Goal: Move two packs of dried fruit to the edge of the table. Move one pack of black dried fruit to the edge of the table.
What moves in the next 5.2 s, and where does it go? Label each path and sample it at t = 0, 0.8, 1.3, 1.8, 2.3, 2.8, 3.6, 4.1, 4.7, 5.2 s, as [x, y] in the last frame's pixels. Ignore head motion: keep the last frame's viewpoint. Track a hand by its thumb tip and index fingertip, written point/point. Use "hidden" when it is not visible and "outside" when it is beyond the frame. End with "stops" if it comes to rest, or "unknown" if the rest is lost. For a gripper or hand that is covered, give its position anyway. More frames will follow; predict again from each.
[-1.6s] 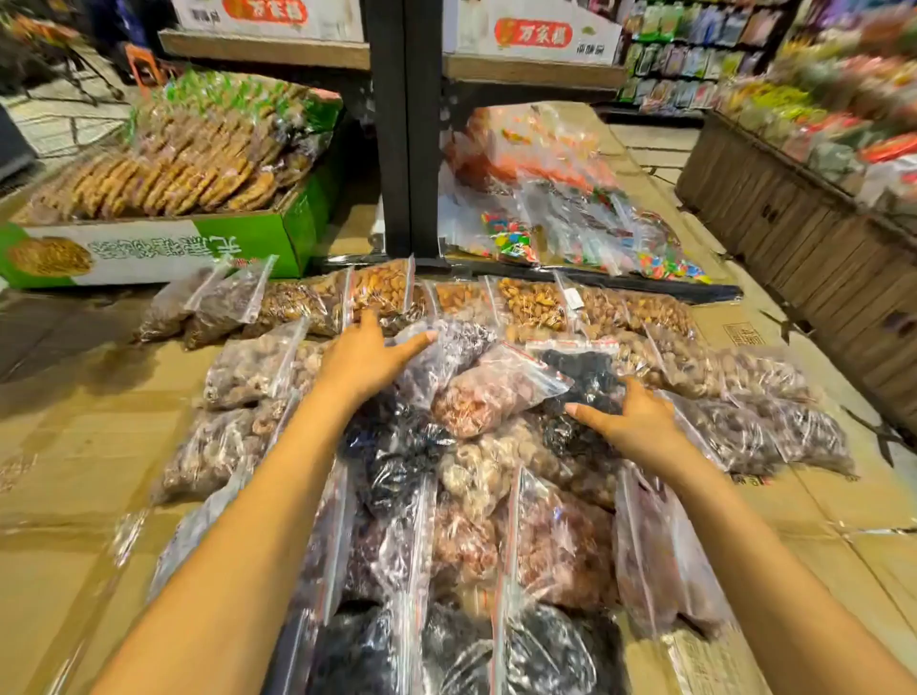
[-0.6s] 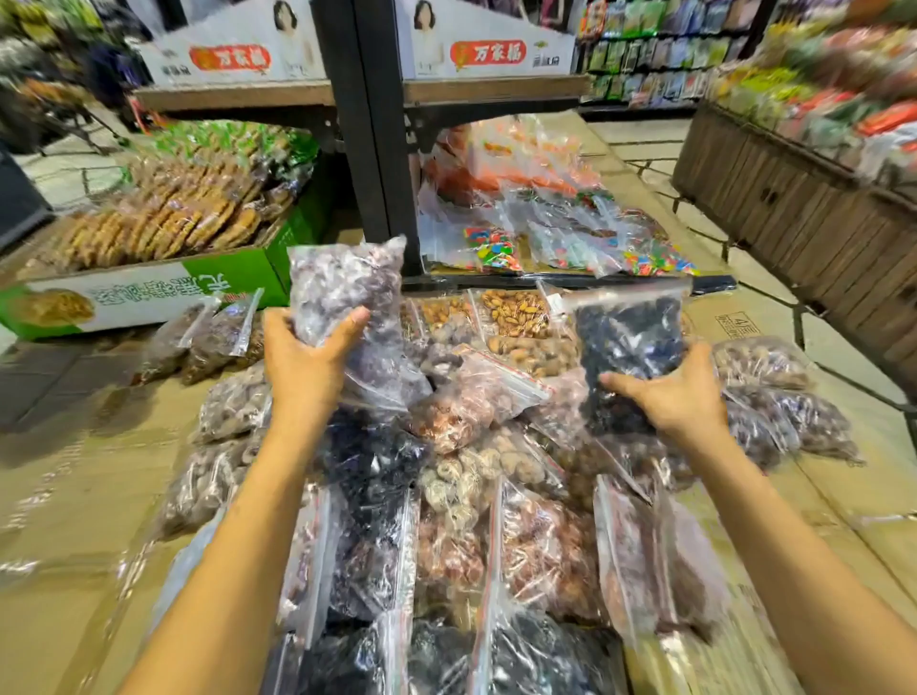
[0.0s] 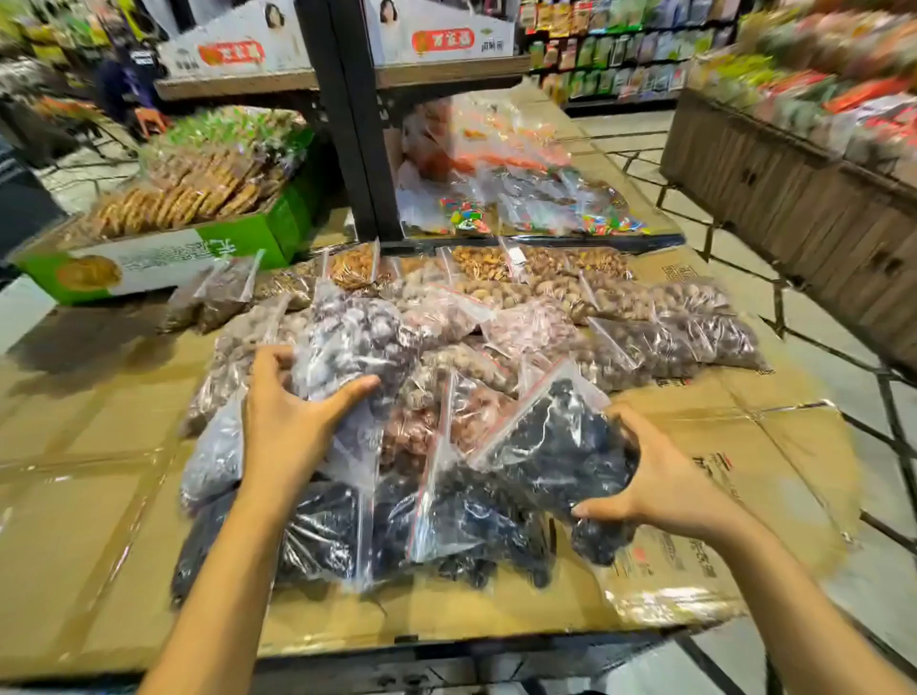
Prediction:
bag of purple-grey dried fruit: [348, 365] [272, 627] outside [92, 595] [91, 510] [20, 564] [149, 554] [168, 529] stops
bag of black dried fruit: [562, 459] [565, 509] [588, 523] stops
left hand: [376, 375]/[308, 354] [290, 652]/[219, 626] outside [5, 657]/[67, 554] [22, 493]/[77, 515] outside/[28, 532] [59, 584]/[154, 482] [231, 354]/[254, 322] [339, 353]/[317, 360] [327, 347]/[298, 319]
right hand: [571, 517]/[580, 430] [574, 569]/[566, 465] [168, 653]/[208, 619] [82, 589]/[91, 571] outside/[112, 516] outside/[23, 573] [120, 556]/[174, 604] [294, 439]/[343, 448] [416, 307]/[440, 340] [392, 317]/[443, 311]

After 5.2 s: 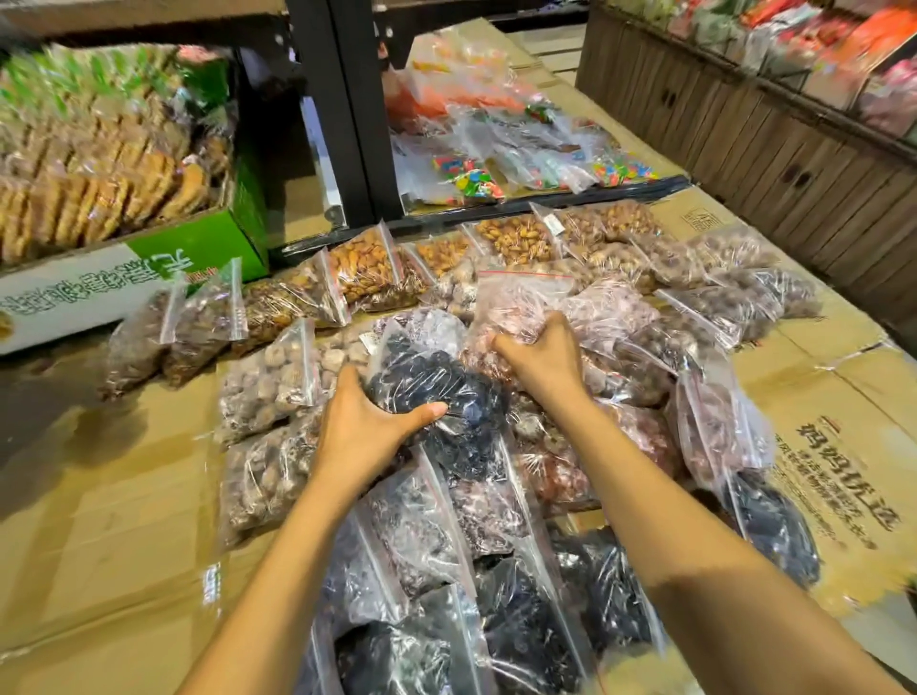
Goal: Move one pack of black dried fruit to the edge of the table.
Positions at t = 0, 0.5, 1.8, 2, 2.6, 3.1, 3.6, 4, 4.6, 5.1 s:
bag of purple-grey dried fruit: [318, 666] [318, 666] [318, 666] [318, 666] [318, 666] [318, 666] [318, 666] [318, 666] outside [205, 663]
bag of black dried fruit: [441, 401] [431, 389] [633, 427] [641, 408] [720, 449] [788, 540] [708, 661] outside outside outside
bag of pink dried fruit: [513, 318] [637, 348] [787, 434] [787, 427] [702, 419] [747, 413] [797, 422] stops
left hand: [449, 403]/[366, 361] [432, 407]/[366, 367] [715, 443]/[557, 414] [723, 411]/[570, 391] [827, 446]/[719, 460] outside/[829, 580] outside outside outside outside
right hand: [490, 337]/[538, 316] [644, 362]/[650, 336] [857, 449]/[848, 428] [860, 436]/[837, 417] [825, 445]/[763, 382] outside/[859, 405] outside/[756, 644] outside outside/[348, 687] [202, 614]/[208, 640]

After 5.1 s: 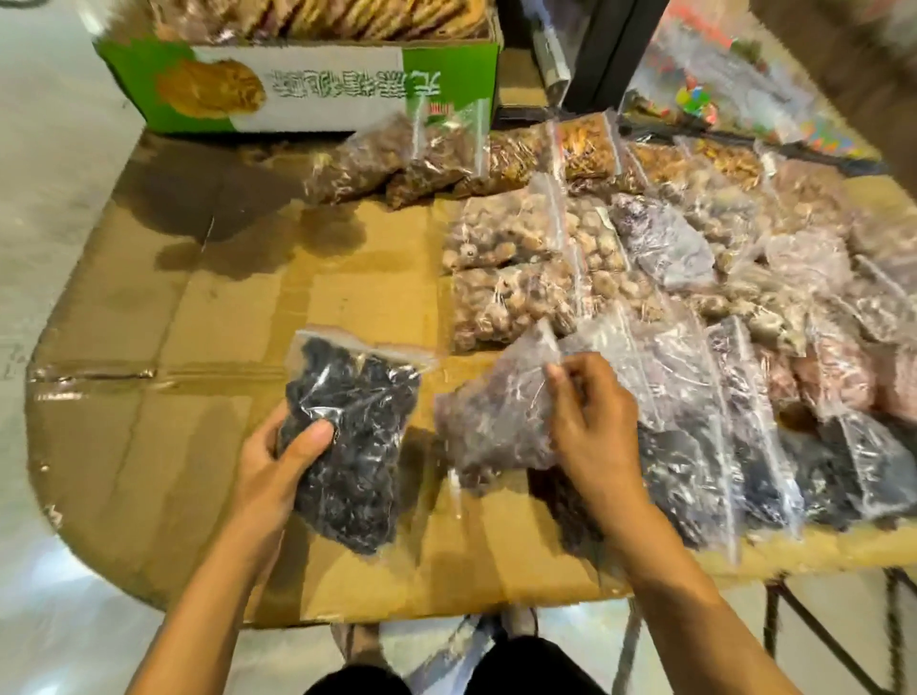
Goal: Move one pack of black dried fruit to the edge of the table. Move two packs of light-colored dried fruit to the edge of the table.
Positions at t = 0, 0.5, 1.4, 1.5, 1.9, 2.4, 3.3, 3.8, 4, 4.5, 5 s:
bag of purple-grey dried fruit: [499, 413] [485, 375] stops
bag of black dried fruit: [351, 441] [507, 478] [538, 465] [549, 464] [526, 484] stops
bag of round beige dried fruit: [724, 208] [724, 208] [724, 208] [724, 208] [724, 208] [724, 208] [724, 208] [731, 233] [758, 225] [882, 143] [791, 346]
bag of round beige dried fruit: [757, 305] [757, 305] [757, 305] [757, 305] [757, 305] [757, 305] [757, 305] [741, 313] [755, 306] outside outside
left hand: [334, 445]/[344, 399] [509, 507]/[505, 439] [579, 580]/[561, 428] [626, 564]/[576, 417] [663, 409]/[615, 312] [777, 318]/[718, 249] [777, 204]/[737, 145] [757, 238]/[710, 210] [760, 238]/[728, 197] outside/[851, 143] outside/[734, 348]
right hand: [547, 363]/[550, 383] [699, 439]/[712, 427] [678, 497]/[727, 487] [683, 499]/[729, 487] [716, 483]/[754, 478] [887, 411]/[901, 404] [835, 270]/[822, 286] [773, 274]/[766, 285] [781, 265]/[779, 287] outside outside

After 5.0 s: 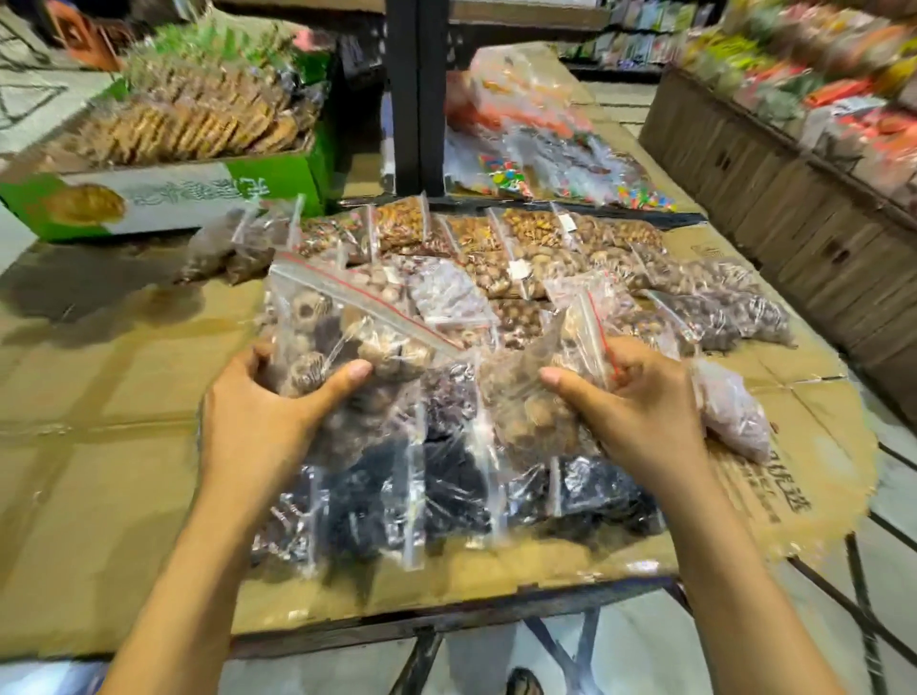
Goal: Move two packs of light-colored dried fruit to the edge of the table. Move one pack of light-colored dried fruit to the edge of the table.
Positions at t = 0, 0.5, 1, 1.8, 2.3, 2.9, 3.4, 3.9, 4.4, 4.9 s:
bag of round beige dried fruit: [348, 351] [145, 426] [146, 375] [237, 296] [262, 303] [230, 301] [221, 309] stops
bag of round beige dried fruit: [542, 390] [248, 490] [160, 417] [87, 362] [188, 346] [222, 363] [226, 357] stops
left hand: [364, 363]/[315, 358] [95, 451]/[94, 435] [102, 361]/[111, 356] [220, 277]/[230, 285] [247, 263]/[252, 283] [224, 332]/[244, 279] [189, 415]/[210, 345] [304, 460]/[296, 380] [447, 339]/[418, 282] [486, 273]/[447, 242]
right hand: [546, 369]/[563, 381] [250, 455]/[291, 461] [112, 388]/[200, 401] [71, 344]/[47, 360] [172, 308]/[195, 328] [223, 336]/[254, 338] [303, 462]/[362, 456] [411, 528]/[474, 505] [523, 388]/[568, 361] [598, 291]/[628, 270]

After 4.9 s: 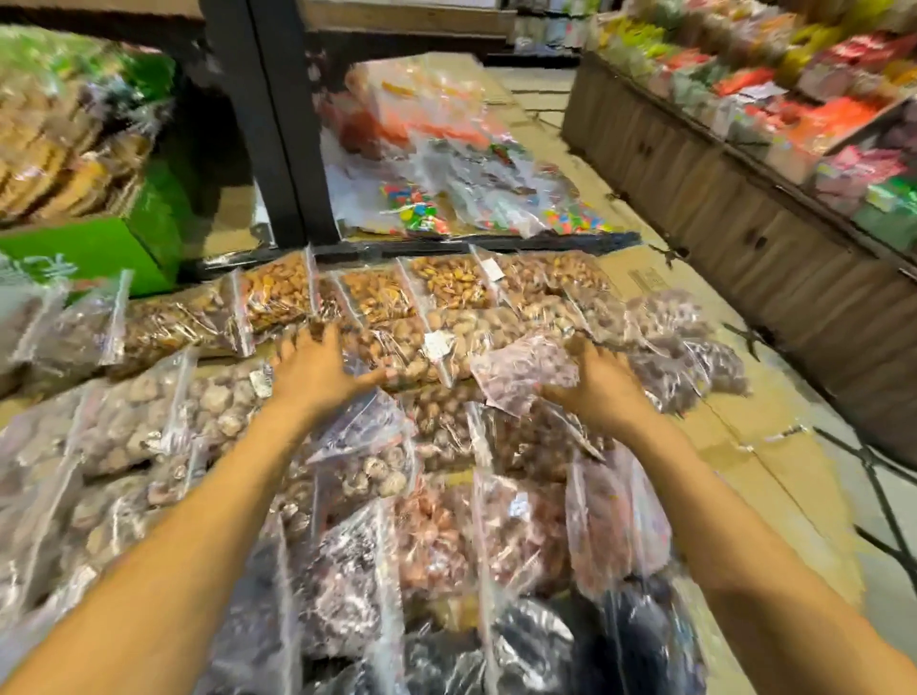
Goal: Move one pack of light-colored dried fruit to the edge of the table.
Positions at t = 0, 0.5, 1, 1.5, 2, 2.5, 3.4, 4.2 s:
bag of purple-grey dried fruit: [355, 420] [367, 404] [355, 419] [457, 401] [679, 459] [727, 543] outside outside
bag of pink dried fruit: [523, 373] [515, 372] [537, 356] [759, 444] [789, 495] [756, 500] [767, 502] [767, 502]
left hand: [392, 372]/[338, 327] [392, 361]/[347, 367] [374, 377]/[312, 400] [447, 360]/[343, 363] [708, 434]/[597, 444] [785, 542]/[659, 559] outside outside
right hand: [537, 387]/[570, 349] [531, 376]/[553, 350] [537, 376]/[588, 332] [794, 440]/[761, 426] [810, 480]/[790, 478] [772, 490]/[787, 498] outside outside/[59, 642]

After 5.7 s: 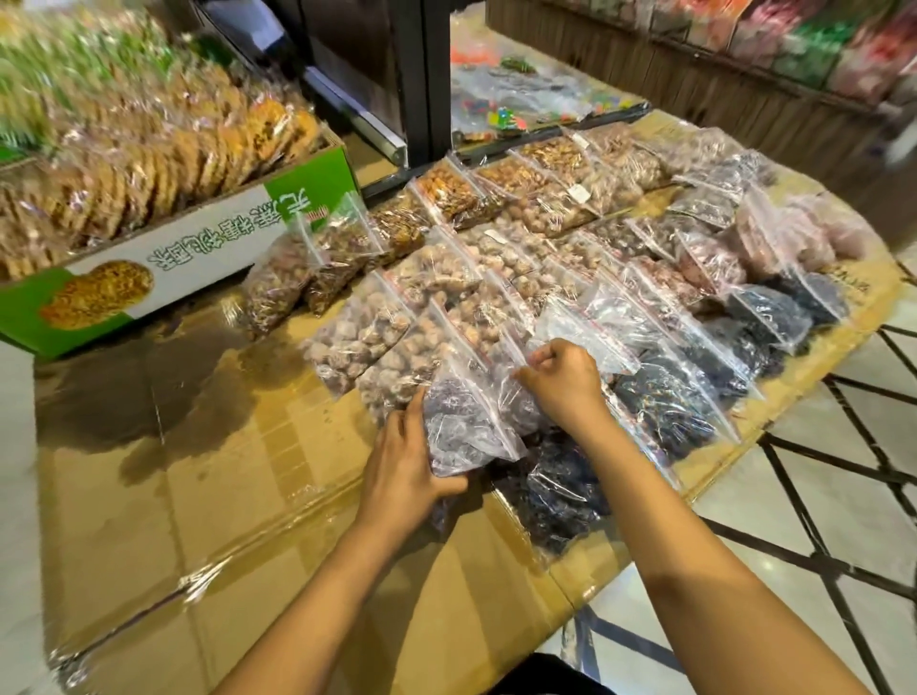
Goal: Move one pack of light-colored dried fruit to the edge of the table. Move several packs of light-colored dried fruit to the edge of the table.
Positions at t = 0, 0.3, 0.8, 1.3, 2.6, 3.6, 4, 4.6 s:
bag of purple-grey dried fruit: [463, 423] [466, 425] [451, 439] [451, 439] [451, 439] [451, 439] [451, 439] hidden
left hand: [471, 481]/[418, 385] [474, 481]/[420, 380] [383, 343]/[329, 319] [374, 304]/[346, 306] [660, 485]/[562, 428] [849, 317]/[752, 280] [822, 339]/[752, 291] [899, 239]/[834, 203]
right hand: [517, 365]/[531, 362] [523, 358]/[533, 371] [458, 321]/[473, 317] [436, 311]/[440, 323] [727, 416]/[749, 407] [841, 284]/[821, 265] [823, 330]/[780, 274] [864, 231]/[845, 194]

